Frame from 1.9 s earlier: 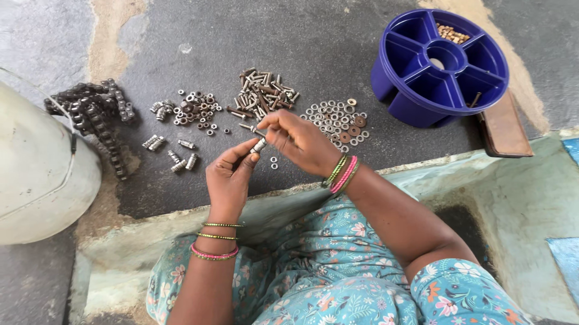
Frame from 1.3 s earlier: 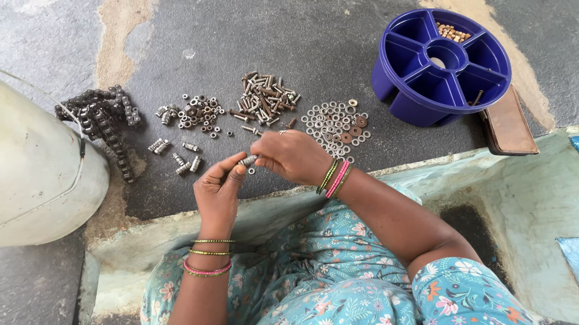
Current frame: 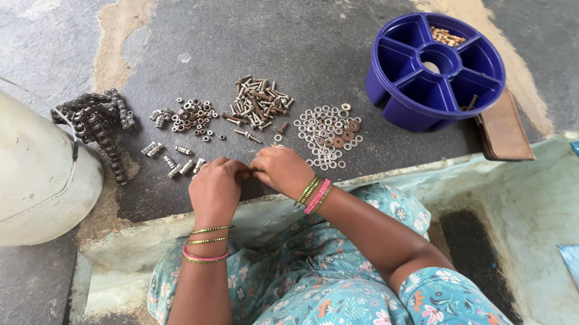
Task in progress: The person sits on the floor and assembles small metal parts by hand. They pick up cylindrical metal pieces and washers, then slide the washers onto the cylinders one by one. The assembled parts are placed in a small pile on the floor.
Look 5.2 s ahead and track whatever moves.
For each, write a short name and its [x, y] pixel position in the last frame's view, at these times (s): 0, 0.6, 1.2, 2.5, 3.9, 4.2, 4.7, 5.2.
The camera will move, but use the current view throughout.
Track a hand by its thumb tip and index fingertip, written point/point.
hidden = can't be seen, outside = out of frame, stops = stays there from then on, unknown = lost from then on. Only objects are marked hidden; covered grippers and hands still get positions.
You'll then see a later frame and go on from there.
steel bolt for small rings: [241, 132] [241, 132] [241, 132] [246, 161] [251, 155] [240, 153] [257, 161] [247, 156]
small silver ring: hidden [256, 172] hidden [249, 158] [251, 153] hidden hidden hidden
small silver ring: [258, 176] [258, 176] [258, 178] hidden [266, 193] [264, 181] [259, 159] hidden
left hand: [240, 173]/[245, 170] [250, 175]/[248, 169] [255, 186]/[236, 168] [243, 156]/[237, 150] [252, 164]/[246, 161] [243, 159]/[237, 145] [255, 167]/[255, 157] [246, 159]/[244, 148]
right hand: [255, 176]/[254, 168] [264, 175]/[264, 165] [257, 178]/[255, 170] [259, 173]/[257, 167] [256, 159]/[255, 149] [267, 194]/[264, 180] [265, 158]/[262, 155] [262, 147]/[256, 142]

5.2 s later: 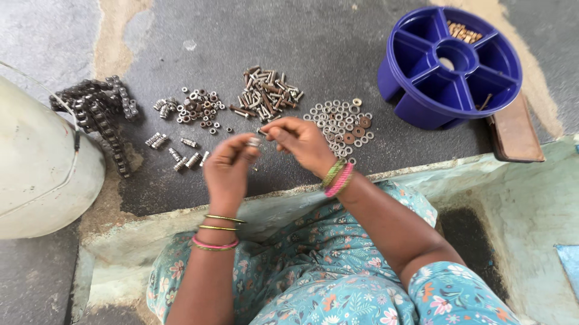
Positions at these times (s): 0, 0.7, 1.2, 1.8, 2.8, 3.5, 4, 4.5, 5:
steel bolt for small rings: [254, 143] [267, 134] [277, 143] [280, 155] [272, 153] [254, 145] [253, 144] [274, 151] [269, 151]
left hand: [253, 146]/[251, 135] [265, 144]/[264, 136] [276, 152]/[277, 145] [279, 163]/[280, 157] [270, 160]/[272, 153] [252, 150]/[253, 142] [255, 148]/[252, 139] [270, 159]/[267, 147] [269, 158]/[264, 147]
right hand: [271, 135]/[264, 129] [271, 128]/[268, 123] [282, 138]/[277, 133] [287, 150]/[281, 144] [283, 153]/[280, 146] [289, 145]/[268, 149] [288, 147]/[281, 130] [284, 146]/[276, 133] [279, 151]/[285, 144]

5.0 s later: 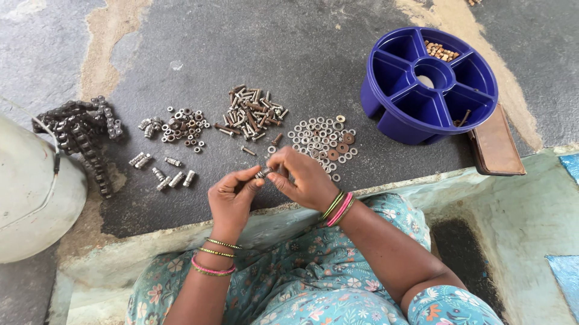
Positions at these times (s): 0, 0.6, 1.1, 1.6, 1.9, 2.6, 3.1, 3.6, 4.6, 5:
steel bolt for small rings: [262, 173] [268, 175] [264, 174] [267, 175] [268, 178] [187, 162] stops
steel bolt for wide washers: [248, 151] [248, 151] [248, 151] [248, 151] [248, 151] [248, 151] [248, 151] [254, 158] [296, 174] [270, 167]
wide rusty washer: [348, 138] [348, 138] [348, 138] [348, 138] [348, 138] hidden hidden [352, 136] [301, 169] [288, 167]
left hand: [262, 180]/[258, 169] [265, 183]/[262, 173] [264, 182]/[260, 171] [265, 183]/[262, 173] [269, 185]/[266, 174] [190, 169]/[184, 156] [232, 163]/[240, 143] [246, 158]/[247, 152] [284, 181]/[284, 164] [271, 171]/[270, 165]
right hand: [272, 174]/[278, 166] [277, 168]/[279, 168] [279, 176]/[279, 169] [276, 169]/[277, 171] [275, 172]/[273, 169] [341, 136]/[331, 115] [344, 134]/[338, 118] [343, 142]/[340, 127] [295, 170]/[289, 164] [319, 136]/[316, 130]

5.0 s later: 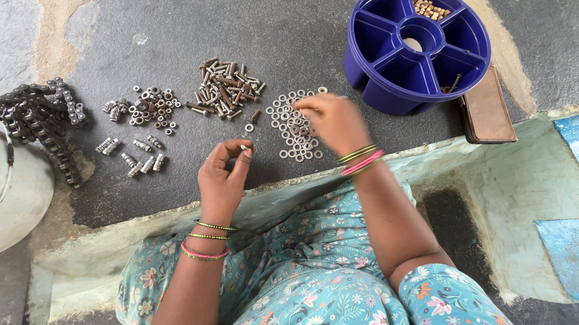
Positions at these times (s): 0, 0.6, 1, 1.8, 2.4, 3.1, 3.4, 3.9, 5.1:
steel bolt for wide washers: [245, 149] [277, 160] stops
wide rusty washer: hidden [329, 115] [293, 132] hidden hidden hidden hidden hidden hidden
wide rusty washer: [312, 131] [312, 131] [309, 131] [305, 131] [277, 154] [274, 159] [275, 160] [276, 162] hidden
left hand: [250, 153]/[248, 146] [279, 165]/[277, 157] [279, 169]/[276, 158] [281, 170]/[274, 156] [280, 170]/[271, 153] [281, 171]/[271, 154] [281, 171]/[270, 153] [281, 173]/[273, 155] [256, 157]/[249, 147]
right hand: [300, 112]/[296, 105] [324, 128]/[324, 113] [296, 143]/[291, 132] [304, 130]/[305, 123] [283, 153]/[280, 147] [278, 154]/[276, 150] [274, 157]/[274, 150] [316, 139]/[325, 129] [278, 156]/[277, 152]

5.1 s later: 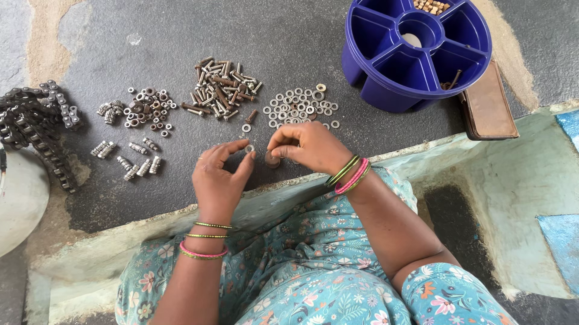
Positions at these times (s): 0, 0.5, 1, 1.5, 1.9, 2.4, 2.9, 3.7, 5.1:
left hand: [252, 155]/[245, 145] [274, 166]/[269, 153] [275, 171]/[266, 148] [274, 171]/[259, 129] [275, 169]/[270, 154] [274, 168]/[269, 155] [275, 170]/[267, 155] [275, 173]/[264, 146] [265, 178]/[250, 143]
right hand: [275, 154]/[273, 150] [305, 112]/[301, 106] [291, 128]/[293, 124] [274, 154]/[270, 149] [322, 111]/[315, 109] [314, 126]/[317, 116] [280, 150]/[277, 145] [271, 150]/[274, 145] [294, 111]/[295, 109]

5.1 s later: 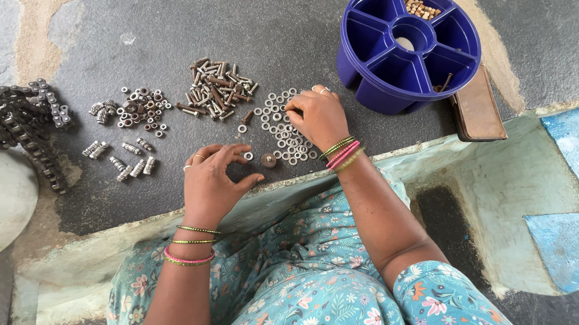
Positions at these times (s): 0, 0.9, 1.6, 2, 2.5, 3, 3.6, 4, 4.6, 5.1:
brass-colored round nut: [317, 88] [317, 88] [317, 88] [310, 91] [290, 124] [268, 161] [266, 164] [268, 161] [265, 161] [272, 156]
left hand: [261, 180]/[246, 145] [269, 174]/[259, 156] [272, 175]/[263, 153] [270, 171]/[263, 158] [268, 172]/[259, 159] [269, 175]/[259, 158] [267, 174]/[258, 163] [199, 158]/[195, 148] [180, 150]/[169, 150] [226, 150]/[220, 151]
right hand: [289, 112]/[290, 111] [272, 162]/[269, 156] [314, 91]/[302, 81] [308, 95]/[307, 86] [269, 167]/[267, 160] [273, 169]/[266, 159] [271, 170]/[265, 155] [269, 169]/[263, 151] [271, 142]/[265, 127] [255, 162]/[248, 144]

